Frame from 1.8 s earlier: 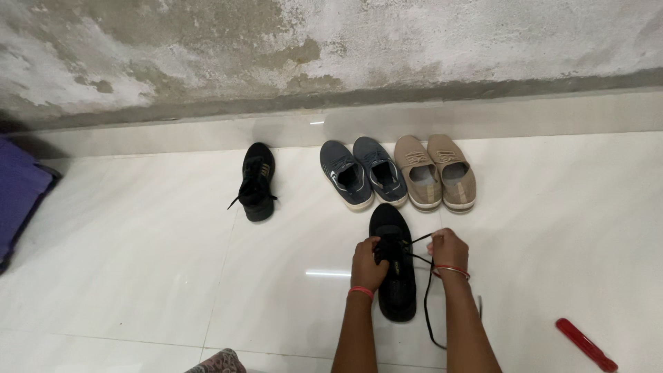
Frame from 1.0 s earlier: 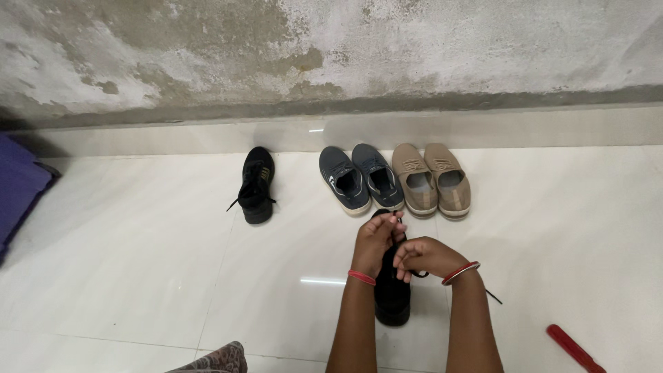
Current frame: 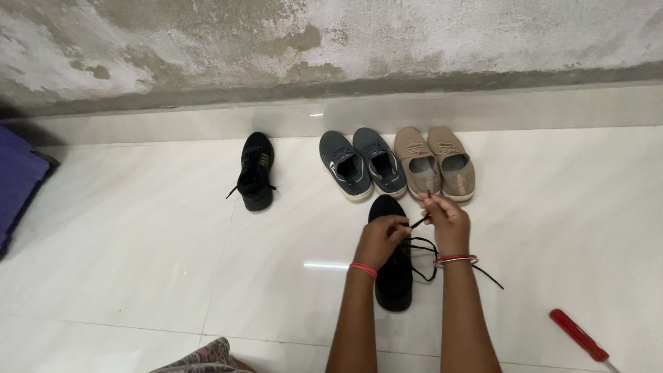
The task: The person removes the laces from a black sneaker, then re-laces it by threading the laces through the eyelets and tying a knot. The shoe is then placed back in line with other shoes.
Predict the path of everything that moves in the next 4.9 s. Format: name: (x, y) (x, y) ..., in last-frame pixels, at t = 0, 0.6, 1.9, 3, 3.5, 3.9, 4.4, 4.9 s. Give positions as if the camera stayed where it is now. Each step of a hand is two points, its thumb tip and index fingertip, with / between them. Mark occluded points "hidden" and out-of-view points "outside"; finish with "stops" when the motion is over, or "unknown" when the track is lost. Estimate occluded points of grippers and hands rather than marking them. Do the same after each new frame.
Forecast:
black shoelace: (416, 240) (447, 255) (441, 255) (369, 242) (366, 245) (405, 231) (378, 242) (404, 243)
left hand: (408, 231)/(405, 221) (376, 247)/(376, 241) (366, 245)/(371, 244) (328, 236)/(328, 236) (293, 233)/(292, 232) (377, 212)/(380, 215) (361, 202)/(360, 203) (402, 240)/(405, 232)
right hand: (429, 200)/(423, 195) (396, 244)/(395, 242) (385, 251)/(389, 239) (397, 249)/(406, 235) (401, 245)/(407, 244) (405, 246)/(407, 247) (404, 246)/(407, 249) (408, 249)/(407, 246)

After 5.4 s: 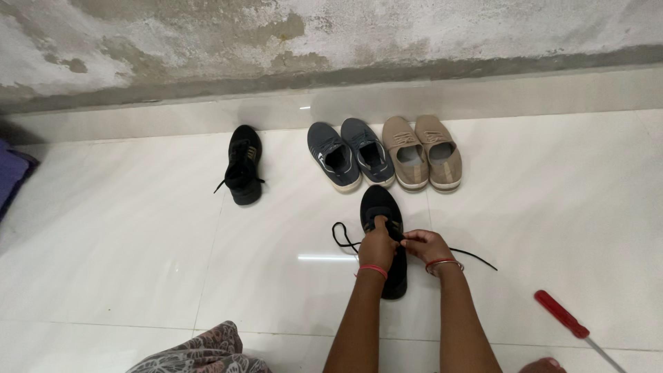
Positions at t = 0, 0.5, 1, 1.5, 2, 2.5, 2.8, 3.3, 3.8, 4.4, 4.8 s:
black shoelace: (354, 245) (354, 246) (348, 246) (331, 249) (330, 247) (345, 252) (345, 252) (346, 251) (412, 235) (398, 236) (417, 241)
left hand: (395, 243)/(384, 221) (399, 238)/(383, 221) (393, 235)/(394, 238) (380, 229)/(377, 228) (385, 246)/(385, 242) (391, 238)/(390, 240) (390, 240)/(390, 240) (393, 238)/(392, 239) (392, 246)/(389, 233) (380, 242)/(365, 213) (375, 240)/(357, 217)
right hand: (404, 243)/(403, 237) (404, 247)/(402, 240) (402, 244)/(401, 238) (407, 241)/(404, 235) (408, 241)/(405, 237) (405, 242)/(402, 238) (404, 243)/(401, 238) (405, 241)/(401, 238) (456, 214)/(457, 208) (407, 240)/(408, 233) (442, 260)/(443, 262)

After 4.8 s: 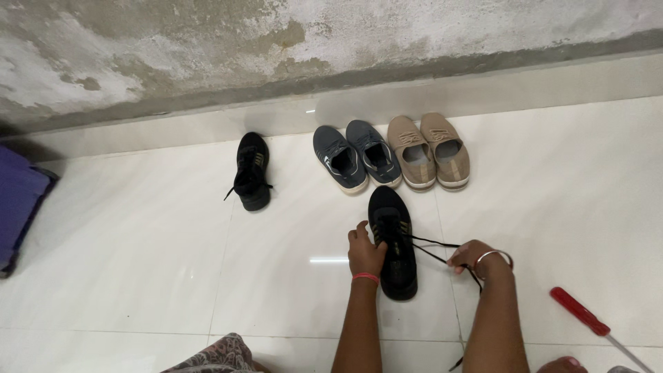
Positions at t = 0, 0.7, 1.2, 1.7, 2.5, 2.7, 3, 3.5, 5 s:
black shoelace: (427, 245) (418, 233) (390, 233) (431, 244) (361, 238) (364, 243) (386, 239) (393, 240) (403, 219)
left hand: (383, 244)/(365, 221) (382, 238)/(373, 226) (382, 244)/(380, 238) (376, 241)/(380, 238) (299, 204)/(304, 203) (348, 212)/(347, 213) (372, 241)/(362, 249) (367, 239)/(356, 251) (406, 233)/(406, 221)
right hand: (453, 263)/(454, 265) (524, 184)/(512, 182) (398, 240)/(394, 235) (386, 243)/(385, 242) (402, 243)/(409, 233) (389, 257)/(401, 242) (399, 251)/(404, 247) (415, 237)/(423, 244) (404, 211)/(392, 205)

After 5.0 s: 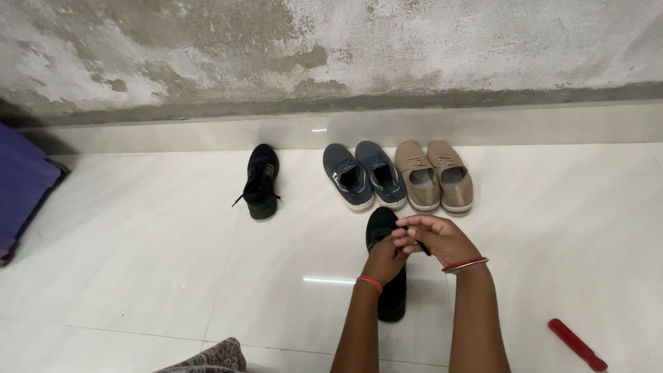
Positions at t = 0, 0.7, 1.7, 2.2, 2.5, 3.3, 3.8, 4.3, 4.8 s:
black shoelace: (408, 237) (396, 236) (395, 246) (398, 249) (400, 248) (409, 257) (408, 258) (405, 258) (367, 271)
left hand: (410, 251)/(409, 240) (390, 231)/(399, 232) (387, 256)/(391, 251) (400, 259)/(399, 244) (402, 261)/(403, 233) (340, 222)/(341, 231) (400, 278)/(384, 255) (372, 259)/(374, 246) (314, 242)/(277, 238)
right hand: (410, 229)/(398, 222) (406, 237)/(404, 224) (400, 245)/(403, 241) (402, 244)/(404, 242) (403, 245)/(406, 243) (418, 253)/(420, 254) (418, 252)/(419, 253) (422, 253)/(423, 255) (424, 259)/(422, 261)

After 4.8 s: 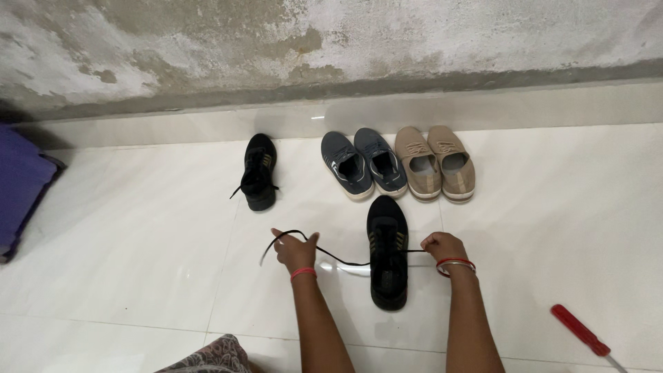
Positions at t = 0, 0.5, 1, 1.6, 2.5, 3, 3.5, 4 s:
black shoelace: (369, 260) (383, 256) (390, 242) (401, 244) (401, 237) (400, 233) (396, 239) (399, 248)
left hand: (314, 232)/(276, 228) (377, 274)/(367, 271) (368, 228)/(374, 235) (391, 233)/(400, 224) (406, 241)/(408, 241) (401, 238)/(404, 237) (391, 237)/(391, 236) (399, 252)/(396, 237)
right hand: (426, 246)/(425, 248) (405, 255)/(405, 254) (416, 252)/(412, 258) (415, 252)/(414, 255) (407, 221)/(400, 215) (405, 236)/(402, 229) (416, 235)/(414, 236) (413, 265)/(410, 264)

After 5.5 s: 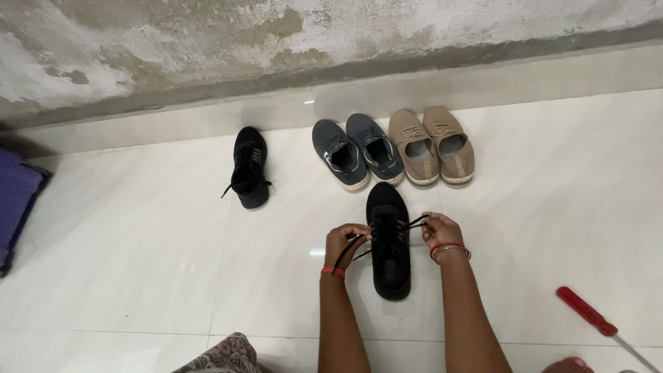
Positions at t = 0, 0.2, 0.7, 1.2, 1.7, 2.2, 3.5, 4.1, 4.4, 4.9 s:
black shoelace: (392, 232) (391, 234) (390, 239) (390, 230) (405, 223) (386, 220) (387, 228) (390, 228) (384, 231) (386, 232)
left hand: (370, 236)/(367, 233) (363, 240)/(361, 237) (360, 244)/(359, 243) (358, 223)/(358, 240) (405, 234)/(396, 226) (393, 227)/(390, 223) (379, 230)/(386, 221) (382, 231)/(385, 227) (361, 232)/(360, 229) (357, 238)/(355, 236)
right hand: (427, 219)/(422, 215) (434, 226)/(431, 222) (441, 235)/(437, 234) (440, 222)/(438, 218) (424, 205)/(418, 200) (398, 228)/(390, 216) (395, 221)/(389, 221) (397, 229)/(394, 227) (408, 230)/(407, 230) (412, 231)/(410, 231)

